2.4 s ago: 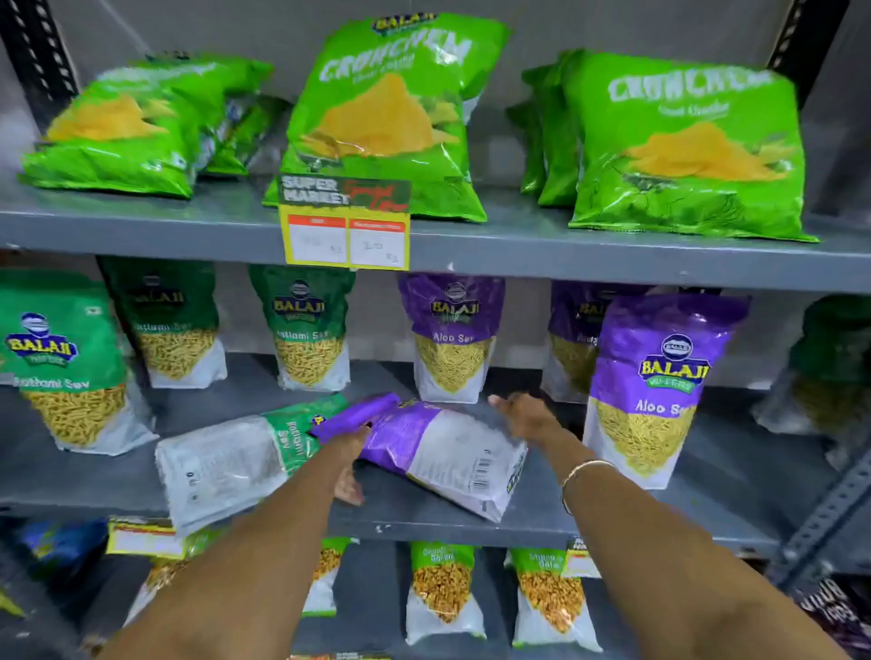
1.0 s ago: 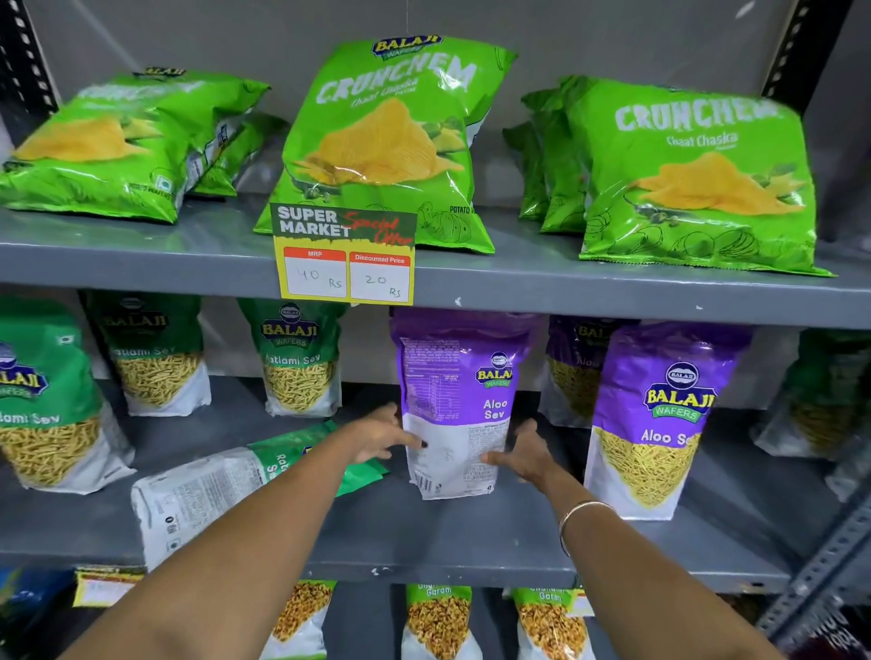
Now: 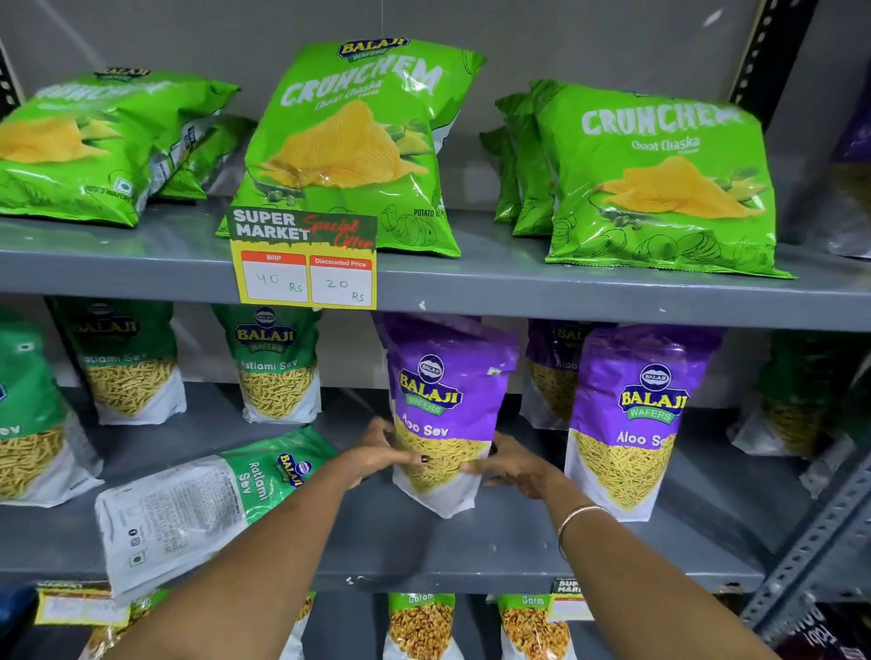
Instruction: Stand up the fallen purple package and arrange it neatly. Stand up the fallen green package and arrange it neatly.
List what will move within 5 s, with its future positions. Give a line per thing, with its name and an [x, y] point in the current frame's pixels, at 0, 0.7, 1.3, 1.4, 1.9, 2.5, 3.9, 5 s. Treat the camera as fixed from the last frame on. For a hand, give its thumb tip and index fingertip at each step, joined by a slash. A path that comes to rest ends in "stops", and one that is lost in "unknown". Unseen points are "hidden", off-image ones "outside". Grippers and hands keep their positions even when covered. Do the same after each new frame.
green Ratlami Sev pouch: [218, 505] [218, 505] [210, 508] [211, 505] [207, 409] [218, 397] [238, 401] [228, 401]
left hand: [422, 462]/[396, 433] [362, 463]/[343, 432] [171, 478]/[164, 496] [165, 487]/[151, 500] [186, 461]/[183, 439] [202, 473]/[200, 440] [212, 449]/[197, 426] outside
right hand: [457, 471]/[461, 439] [469, 481]/[474, 489] [299, 474]/[305, 480] [308, 465]/[316, 463] [277, 340]/[278, 339] [212, 448]/[253, 429] [255, 456]/[277, 420] outside/[40, 435]

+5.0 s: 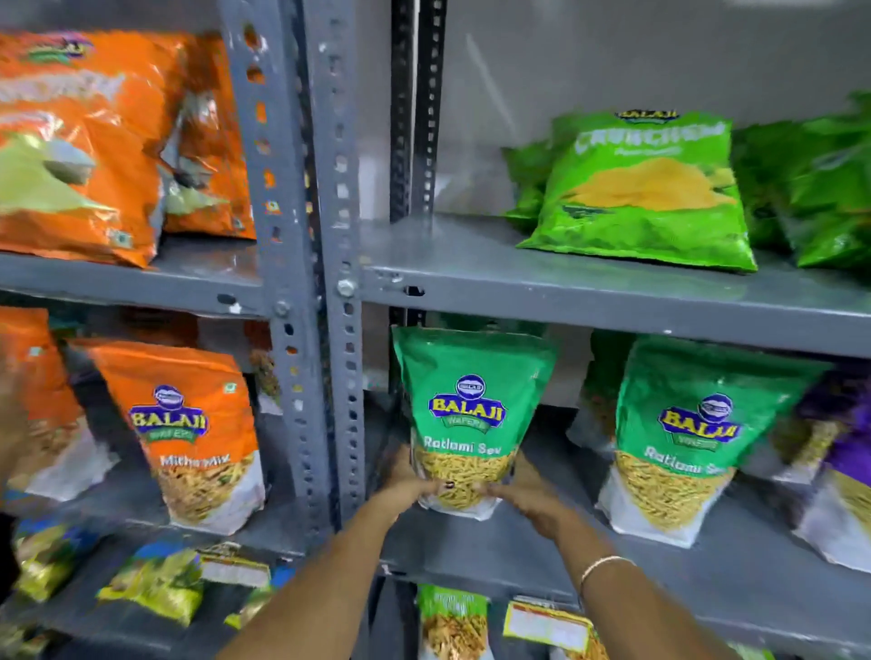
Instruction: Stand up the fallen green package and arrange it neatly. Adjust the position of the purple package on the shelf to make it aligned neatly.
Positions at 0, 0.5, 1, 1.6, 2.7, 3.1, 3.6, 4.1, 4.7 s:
purple Aloo Sev pouch: [847, 497] [847, 497] [847, 497] [847, 497] [847, 497] [847, 497] [847, 497] [847, 497] outside
green Ratlami Sev pouch: [687, 440] [687, 440] [687, 440] [687, 440] [708, 474] [707, 484] [694, 493] stops
green Ratlami Sev pouch: [467, 420] [482, 453] [485, 458] [458, 457] stops
left hand: [441, 492]/[423, 462] [461, 534]/[428, 487] [464, 543]/[434, 487] [569, 586]/[554, 605] [663, 563]/[624, 534] [673, 579]/[629, 540] [683, 562]/[610, 503] outside/[807, 517] outside/[865, 555]
right hand: [474, 495]/[484, 452] [495, 536]/[510, 488] [499, 546]/[513, 496] [638, 557]/[666, 566] [711, 576]/[720, 538] [719, 591]/[724, 546] [745, 592]/[762, 548] outside outside

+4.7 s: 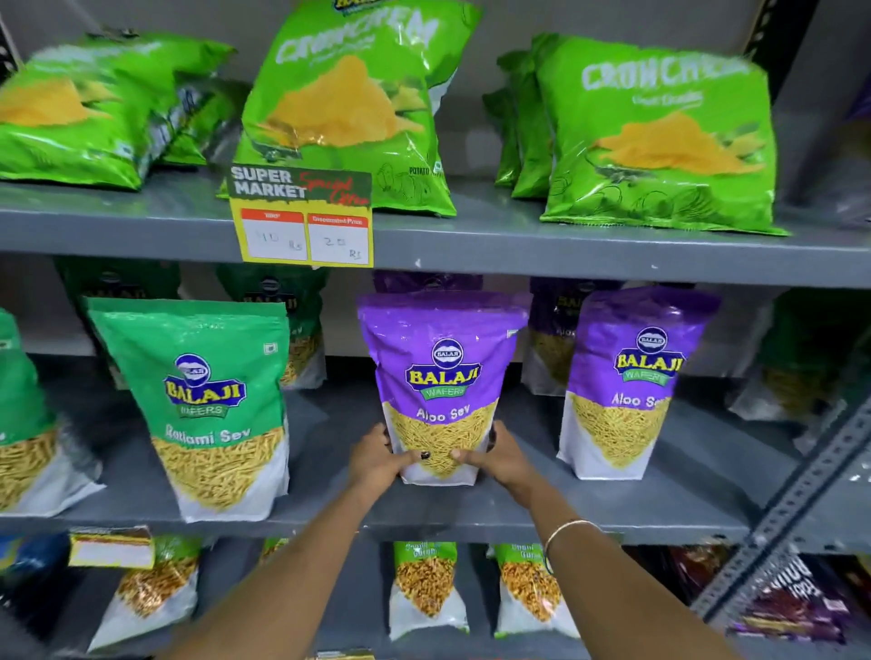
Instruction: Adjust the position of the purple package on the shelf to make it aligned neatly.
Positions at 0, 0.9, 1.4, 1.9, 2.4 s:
purple Aloo Sev pouch: [442, 388] [443, 415] [435, 415] stops
purple Aloo Sev pouch: [630, 382] [630, 382] [630, 382] [621, 390] [646, 417]
left hand: [426, 461]/[403, 448] [419, 488]/[369, 442] [583, 472]/[543, 421] [600, 457]/[584, 444] [619, 490]/[595, 474]
right hand: [453, 462]/[470, 432] [464, 490]/[506, 457] [637, 463]/[675, 452] [631, 463]/[635, 437] [659, 493]/[667, 464]

